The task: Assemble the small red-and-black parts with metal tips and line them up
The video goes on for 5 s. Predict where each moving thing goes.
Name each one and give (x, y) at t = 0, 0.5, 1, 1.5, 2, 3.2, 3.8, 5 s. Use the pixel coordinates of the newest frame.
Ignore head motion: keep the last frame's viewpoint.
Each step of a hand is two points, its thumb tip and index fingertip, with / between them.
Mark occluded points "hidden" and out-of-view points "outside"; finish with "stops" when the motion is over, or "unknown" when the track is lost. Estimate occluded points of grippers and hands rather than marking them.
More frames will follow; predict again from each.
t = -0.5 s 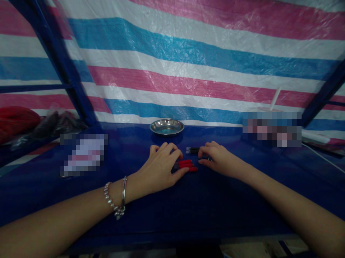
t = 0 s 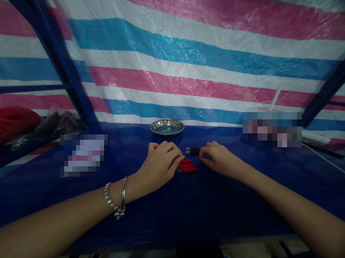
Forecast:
right hand: (205, 159)/(202, 160) (207, 156)/(205, 158) (205, 146)/(200, 145) (199, 155)/(198, 148) (201, 155)/(198, 151) (203, 153)/(201, 150) (203, 150)/(201, 147) (197, 146)/(197, 144)

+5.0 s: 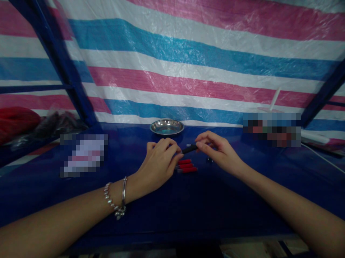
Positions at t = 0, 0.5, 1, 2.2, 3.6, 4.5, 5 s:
black tube part with grey end: (189, 149) (190, 150) (190, 151) (190, 149) (189, 149) (187, 148) (180, 156)
left hand: (180, 155)/(181, 155) (180, 156)/(182, 156) (179, 156)/(182, 157) (181, 155)/(181, 155) (180, 156)/(181, 155) (178, 153)/(178, 154) (175, 156)/(173, 157)
right hand: (197, 146)/(197, 144) (197, 145)/(204, 158) (197, 146)/(204, 159) (198, 142)/(202, 155) (197, 146)/(201, 154) (199, 144)/(199, 143) (199, 152)/(198, 151)

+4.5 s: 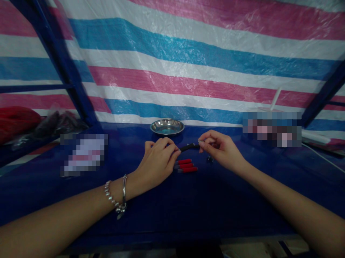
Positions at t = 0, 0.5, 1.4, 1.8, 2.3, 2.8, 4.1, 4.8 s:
black tube part with grey end: (187, 148) (181, 156) (182, 158) stops
black tube part with grey end: (194, 145) (194, 145) (194, 145) (194, 145) (194, 146) (195, 146) (194, 150) (187, 154)
left hand: (178, 153)/(178, 154) (175, 156)/(174, 157) (188, 173)/(180, 157) (186, 162)/(182, 156) (181, 158)/(179, 159) (181, 157)/(180, 157) (181, 157)/(180, 156) (184, 162)/(181, 159)
right hand: (200, 144)/(200, 142) (199, 152)/(199, 151) (203, 159)/(201, 159) (196, 154)/(196, 152) (197, 149)/(193, 147) (201, 144)/(196, 145) (197, 148)/(198, 157) (196, 149)/(193, 153)

